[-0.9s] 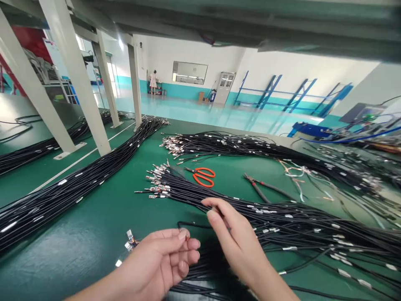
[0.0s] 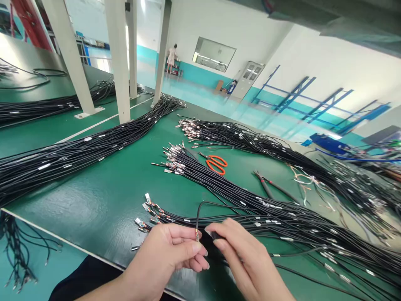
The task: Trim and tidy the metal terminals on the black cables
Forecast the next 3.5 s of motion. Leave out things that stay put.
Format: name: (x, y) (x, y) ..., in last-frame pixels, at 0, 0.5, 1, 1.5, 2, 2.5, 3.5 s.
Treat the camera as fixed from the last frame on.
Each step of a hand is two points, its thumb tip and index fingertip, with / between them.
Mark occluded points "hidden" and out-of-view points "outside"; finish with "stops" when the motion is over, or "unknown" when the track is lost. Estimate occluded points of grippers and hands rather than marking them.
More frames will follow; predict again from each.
black cable with metal terminal: (197, 232) (200, 238) (199, 238) (199, 238) (200, 233) (198, 227) (192, 176)
thin black pick tool: (214, 236) (208, 245) (205, 244) (205, 243) (207, 238) hidden hidden
left hand: (207, 241)/(204, 237) (210, 245)/(210, 249) (209, 246)/(208, 256) (207, 248)/(207, 260) (205, 247)/(203, 252) (203, 237)/(204, 232) (227, 205)/(228, 208)
right hand: (218, 237)/(207, 234) (216, 247)/(204, 239) (213, 246)/(202, 239) (214, 246)/(201, 239) (219, 237)/(208, 229) (211, 238)/(209, 234) (251, 178)/(248, 189)

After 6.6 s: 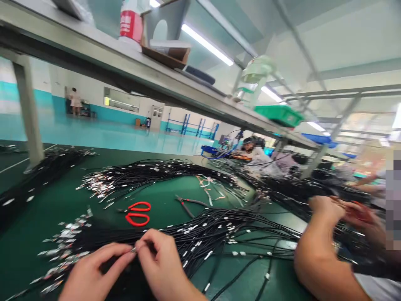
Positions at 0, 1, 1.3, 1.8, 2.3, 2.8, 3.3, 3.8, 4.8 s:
orange-handled scissors: (135, 213) (135, 213) (135, 213) (132, 213) (166, 248) (173, 265) (174, 266) (173, 266) (169, 268)
black cable with metal terminal: (133, 249) (133, 245) (130, 242) (129, 241) (137, 256) (140, 266) (141, 269) stops
thin black pick tool: hidden (154, 238) (188, 201) (165, 205) stops
left hand: (134, 253)/(134, 251) (131, 247)/(134, 247) (128, 245)/(132, 247) (127, 245)/(132, 241) (134, 255)/(138, 259) (136, 267)/(141, 271) (137, 268)/(141, 274) (137, 269)/(141, 274) (135, 269)/(137, 275)
right hand: (142, 242)/(140, 253) (140, 233)/(145, 249) (165, 200)/(159, 201) (139, 213)/(135, 211) (162, 251)/(167, 243) (165, 276)/(178, 260) (170, 271)/(180, 262) (166, 276)/(180, 261) (161, 279)/(176, 261)

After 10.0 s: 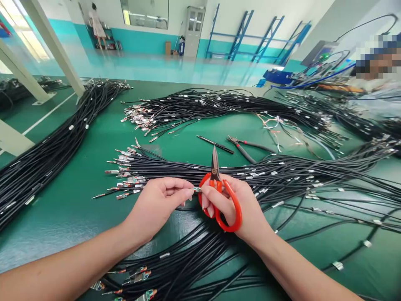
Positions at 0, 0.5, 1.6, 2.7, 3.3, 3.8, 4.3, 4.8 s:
orange-handled scissors: (218, 191) (220, 196) (238, 222) (235, 219) (237, 214) (229, 205) (227, 200) (228, 199)
black cable with metal terminal: (195, 190) (195, 195) (200, 210) (201, 208) (204, 206) (202, 203) stops
left hand: (194, 190)/(197, 189) (198, 198)/(202, 198) (204, 217)/(206, 217) (205, 216)/(205, 218) (204, 210)/(206, 210) (206, 208)/(207, 208) (203, 203)/(206, 199) (198, 200)/(210, 200)
right hand: (199, 184)/(205, 194) (199, 192)/(217, 195) (225, 224)/(235, 216) (223, 220)/(237, 213) (223, 211)/(242, 213) (205, 208)/(219, 202) (201, 200)/(216, 195) (204, 200)/(214, 194)

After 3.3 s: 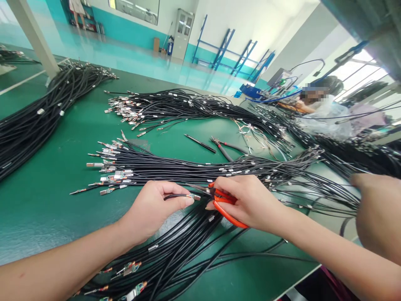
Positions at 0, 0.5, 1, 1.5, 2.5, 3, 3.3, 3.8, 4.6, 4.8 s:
orange-handled scissors: (221, 202) (217, 193) (215, 189) (216, 188) (251, 163) (197, 190) (216, 180) (216, 180) (210, 192) (210, 193)
black cable with metal terminal: (193, 196) (193, 194) (193, 192) (194, 192) (165, 216) (148, 231) (181, 183) (188, 184) (187, 189) (188, 190)
left hand: (193, 200)/(195, 200) (195, 198)/(196, 198) (193, 193)/(196, 190) (189, 191)/(200, 191) (191, 220)/(194, 219) (146, 221)/(152, 229) (187, 187)/(182, 213) (186, 192)/(189, 177) (188, 193)/(190, 192) (189, 193)/(189, 191)
right hand: (209, 201)/(224, 202) (196, 197)/(208, 191) (193, 190)/(205, 185) (195, 190)/(204, 184) (226, 162)/(238, 164) (180, 185)/(189, 183) (195, 175)/(198, 173) (195, 175)/(204, 173) (195, 183)/(204, 183) (194, 183)/(205, 184)

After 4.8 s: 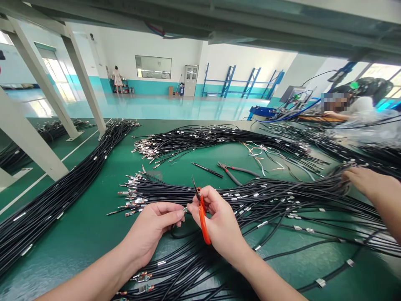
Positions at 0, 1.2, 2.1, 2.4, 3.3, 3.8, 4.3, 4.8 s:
orange-handled scissors: (202, 213) (202, 214) (209, 219) (207, 218) (210, 213) (207, 214) (208, 219) (210, 232)
black cable with metal terminal: (185, 211) (184, 213) (187, 218) (188, 220) (189, 210) (187, 209) (182, 219) (188, 226)
left hand: (185, 212)/(187, 212) (186, 212)/(182, 220) (188, 210)/(192, 216) (190, 213)/(191, 224) (189, 210)/(189, 216) (191, 218)/(191, 214) (187, 220)/(185, 223) (191, 227)/(191, 231)
right hand: (190, 205)/(198, 205) (183, 210)/(194, 206) (190, 212)/(201, 208) (190, 211)/(201, 209) (191, 206)/(203, 204) (189, 203)/(199, 203) (189, 218)/(201, 212) (205, 229)/(206, 228)

